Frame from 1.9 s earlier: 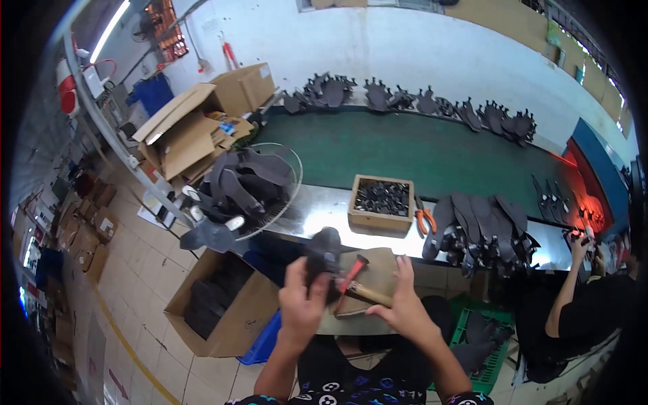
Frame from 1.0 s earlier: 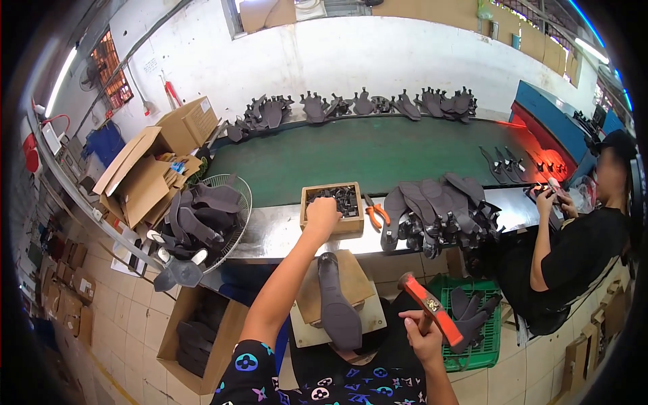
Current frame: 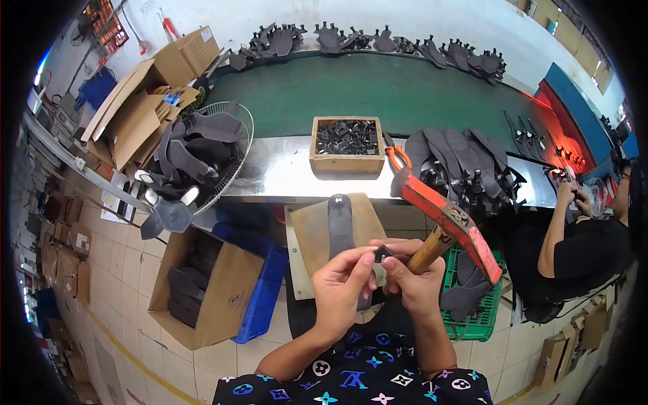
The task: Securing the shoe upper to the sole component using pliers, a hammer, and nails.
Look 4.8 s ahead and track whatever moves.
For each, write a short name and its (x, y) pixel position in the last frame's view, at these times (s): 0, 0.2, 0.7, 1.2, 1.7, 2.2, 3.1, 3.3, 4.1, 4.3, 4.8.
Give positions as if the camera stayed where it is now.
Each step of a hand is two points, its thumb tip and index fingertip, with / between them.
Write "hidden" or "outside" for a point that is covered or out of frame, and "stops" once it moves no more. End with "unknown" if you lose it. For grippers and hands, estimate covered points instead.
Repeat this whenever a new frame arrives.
red-headed hammer with wooden handle: (441, 235) (443, 233) (398, 215) (352, 194) (347, 202) (333, 215) (429, 245) (383, 222) (340, 240) stops
dark gray heeled shoe sole: (341, 235) (341, 235) (341, 235) (352, 265) (350, 268) (354, 272) (352, 265) (352, 265) (344, 344) (349, 352) (343, 391)
small black heel tip: (382, 254) (383, 262) (368, 251) (340, 215) (340, 218) (340, 219) (341, 220) (341, 220) (362, 299) (377, 318) (393, 375)
left hand: (367, 258)/(375, 247) (370, 267)/(375, 256) (346, 238)/(344, 223) (341, 224)/(336, 211) (343, 226)/(339, 213) (344, 228)/(338, 217) (343, 238)/(318, 195) (343, 235)/(309, 189) (362, 317)/(374, 318) (369, 333)/(385, 335) (373, 385)/(379, 383)
right hand: (384, 261)/(385, 245) (388, 267)/(388, 246) (373, 253)/(368, 247) (348, 215)/(345, 207) (352, 217)/(343, 204) (351, 225)/(347, 215) (390, 276)/(391, 238) (386, 262)/(382, 236) (362, 275)/(348, 260) (384, 328)/(366, 309) (392, 381)/(389, 361)

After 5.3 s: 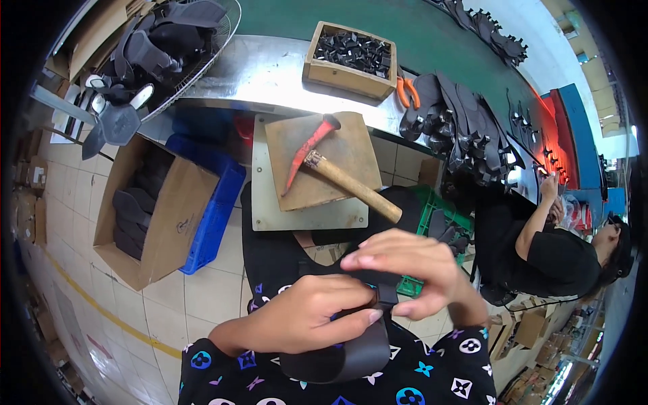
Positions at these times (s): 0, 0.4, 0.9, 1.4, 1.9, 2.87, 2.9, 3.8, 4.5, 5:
red-headed hammer with wooden handle: (327, 169) (327, 169) (327, 169) (327, 169) (327, 169) (327, 169) (327, 169) (327, 169) (439, 258) (440, 218)
dark gray heeled shoe sole: (349, 352) (347, 340) (361, 331) (363, 353) (357, 346) (350, 242) (337, 223) (133, 49) stops
dark gray heeled shoe sole: hidden hidden hidden hidden hidden hidden hidden (301, 191) (323, 176) (323, 176)
small black heel tip: (386, 295) (388, 298) (391, 302) (394, 305) hidden hidden hidden hidden hidden hidden
left hand: (372, 326)/(363, 318) (372, 309)/(377, 288) (380, 294)/(376, 290) (377, 326)/(380, 312) (373, 321)/(379, 307) (328, 269)/(331, 246) (316, 248)/(318, 225) (253, 152)/(256, 146) (361, 65)/(363, 61) (371, 53)/(371, 51)
right hand: (387, 315)/(361, 260) (378, 296)/(363, 274) (392, 280)/(375, 266) (410, 318)/(372, 280) (382, 311)/(372, 291) (421, 218)/(430, 190) (445, 199)/(455, 175) (338, 198)/(376, 142) (415, 262)/(410, 258) (420, 221)/(415, 213)

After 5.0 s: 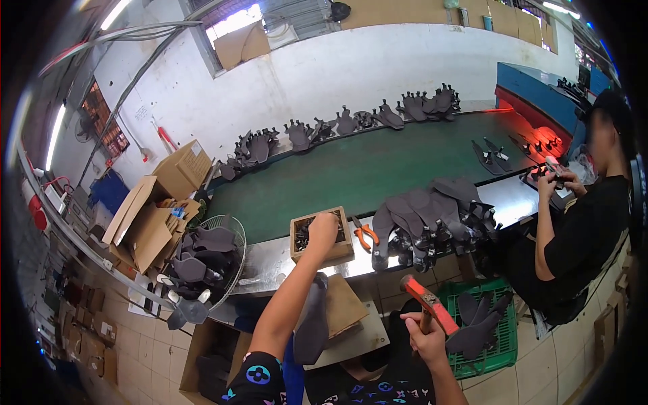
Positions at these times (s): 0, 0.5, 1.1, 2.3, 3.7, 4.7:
red-headed hammer with wooden handle: (428, 310) (385, 288) (345, 269) (337, 295) (325, 321) (325, 321)
dark gray heeled shoe sole: (312, 319) (312, 319) (323, 327) (346, 336) outside outside
small black heel tip: hidden (353, 313) (332, 291) (332, 293) (343, 364) hidden
left hand: (334, 222)/(335, 220) (339, 318)/(343, 307) (325, 287)/(325, 280) (330, 301)/(329, 289) (336, 379)/(351, 380) (345, 388)/(358, 384)
right hand: (407, 322)/(402, 318) (354, 315)/(350, 298) (337, 297)/(338, 290) (352, 319)/(342, 291) (343, 357)/(330, 342) (346, 378)/(329, 368)

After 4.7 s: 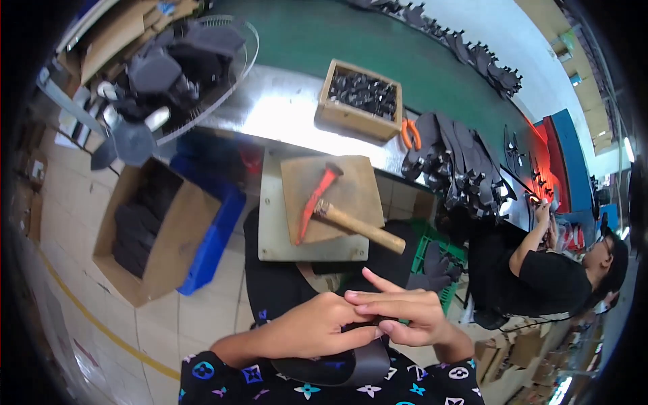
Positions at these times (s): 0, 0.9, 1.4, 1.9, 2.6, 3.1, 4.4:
red-headed hammer with wooden handle: (336, 216) (336, 216) (336, 216) (418, 296) (473, 234) (485, 229) (350, 157)
dark gray heeled shoe sole: (349, 367) (469, 142) (455, 151) stops
dark gray heeled shoe sole: hidden hidden (360, 202) (409, 251) (409, 251) (409, 251) (332, 240)
small black heel tip: hidden hidden hidden hidden (489, 243) (479, 261) hidden
left hand: (378, 336)/(380, 327) (229, 99)/(202, 61) (328, 187)/(321, 161) (337, 139)/(333, 115) (418, 221)/(444, 219) (417, 256)/(430, 253) (342, 186)/(339, 169)
right hand: (382, 322)/(363, 304) (509, 136)/(502, 145) (354, 222)/(387, 188) (399, 294)/(400, 290) (446, 244)/(438, 219) (433, 266)/(429, 236) (353, 178)/(349, 166)

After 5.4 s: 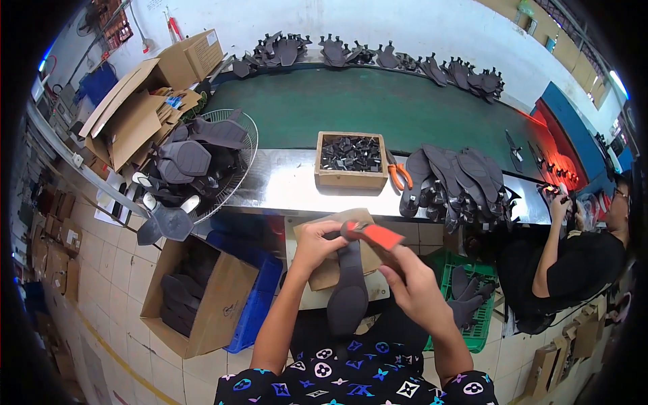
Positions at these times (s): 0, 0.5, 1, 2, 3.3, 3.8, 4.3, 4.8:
red-headed hammer with wooden handle: (377, 240) (399, 244) (391, 244) (344, 254) stops
dark gray heeled shoe sole: (349, 283) (349, 284) (354, 281) (363, 394) (424, 346) (467, 297) stops
dark gray heeled shoe sole: hidden hidden hidden hidden hidden hidden (423, 269) (300, 291)
small black heel tip: (347, 233) (349, 232) (349, 232) (385, 348) hidden hidden hidden hidden
tan square work pad: (334, 263) (334, 263) (334, 263) (334, 263) (334, 263) (334, 263) (334, 263) (348, 266)
left hand: (347, 238)/(347, 227) (349, 245)/(341, 217) (352, 246)/(345, 216) (379, 367)/(393, 369) (449, 317)/(446, 300) (399, 291)/(396, 268) (387, 266)/(373, 229) (286, 261)/(293, 249)
right hand: (383, 271)/(387, 239) (385, 269)/(389, 235) (400, 271)/(401, 244) (391, 364)/(372, 341) (475, 307)/(472, 297) (491, 255)/(503, 249) (407, 283)/(380, 254) (365, 295)/(379, 242)

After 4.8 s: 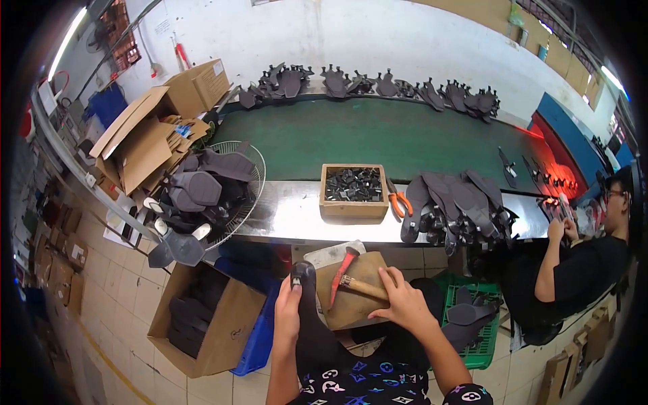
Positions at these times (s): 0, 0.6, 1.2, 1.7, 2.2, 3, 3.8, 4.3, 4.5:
red-headed hammer with wooden handle: (352, 283) (352, 283) (425, 347) (490, 357) (488, 267) (446, 249) (445, 255) (367, 227) (348, 240)
dark gray heeled shoe sole: (309, 314) (323, 298) (388, 320) (388, 320) (388, 320) (388, 320) (388, 320) (347, 306) (350, 311)
small black heel tip: hidden hidden hidden hidden (405, 253) (383, 303) (380, 300) (347, 255) (344, 259)
tan square work pad: (353, 292) (348, 279) (362, 283) stops
left hand: (295, 287)/(301, 276) (290, 254)/(302, 247) (346, 252)/(329, 227) (356, 181)/(353, 179) (394, 262)/(399, 257) (374, 313)/(380, 311) (370, 305)/(362, 301) (346, 264)/(341, 253) (344, 269)/(339, 257)
right hand: (370, 319)/(383, 269) (376, 239)/(385, 243) (437, 342)/(417, 346) (480, 350)/(445, 338) (443, 291)/(437, 278) (391, 307)/(388, 296) (381, 310)/(382, 293) (356, 259)/(357, 254) (351, 263)/(352, 255)

